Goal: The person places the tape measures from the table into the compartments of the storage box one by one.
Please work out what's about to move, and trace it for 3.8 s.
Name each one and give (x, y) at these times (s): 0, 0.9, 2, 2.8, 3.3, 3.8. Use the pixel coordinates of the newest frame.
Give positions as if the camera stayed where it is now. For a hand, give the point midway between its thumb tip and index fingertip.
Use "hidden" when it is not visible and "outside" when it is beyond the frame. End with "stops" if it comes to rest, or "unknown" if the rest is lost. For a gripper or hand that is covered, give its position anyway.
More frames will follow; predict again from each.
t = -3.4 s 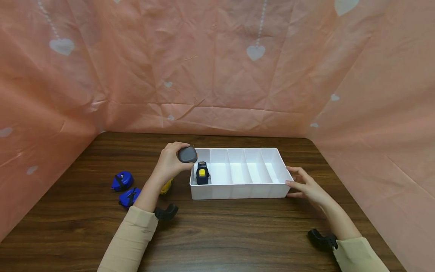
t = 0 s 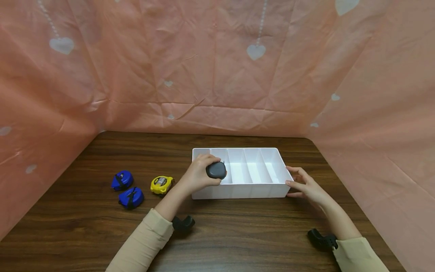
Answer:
dark gray tape measure: (216, 170) (220, 174) (220, 178) (219, 180) stops

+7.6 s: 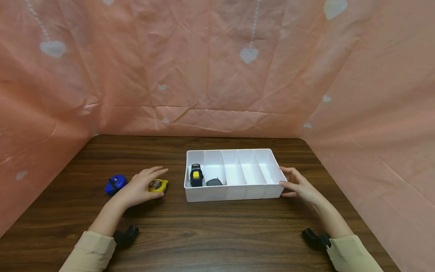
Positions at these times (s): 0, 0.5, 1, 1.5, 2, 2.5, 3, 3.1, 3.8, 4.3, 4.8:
yellow tape measure: (157, 187) (157, 187) (157, 187) (157, 188) (158, 186) (158, 183) (158, 182) (159, 182) (158, 176) (158, 174) (163, 170)
left hand: (170, 181) (167, 183) (166, 186) (166, 188) (167, 187) (167, 183) (167, 182) (167, 182) (167, 177) (168, 174) (172, 171)

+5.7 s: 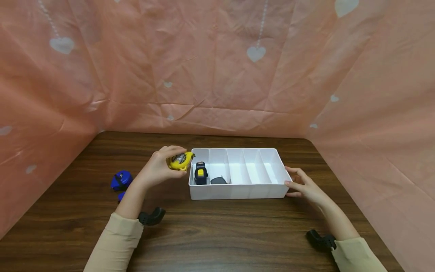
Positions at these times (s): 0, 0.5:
yellow tape measure: (181, 161) (191, 160)
left hand: (191, 162) (199, 161)

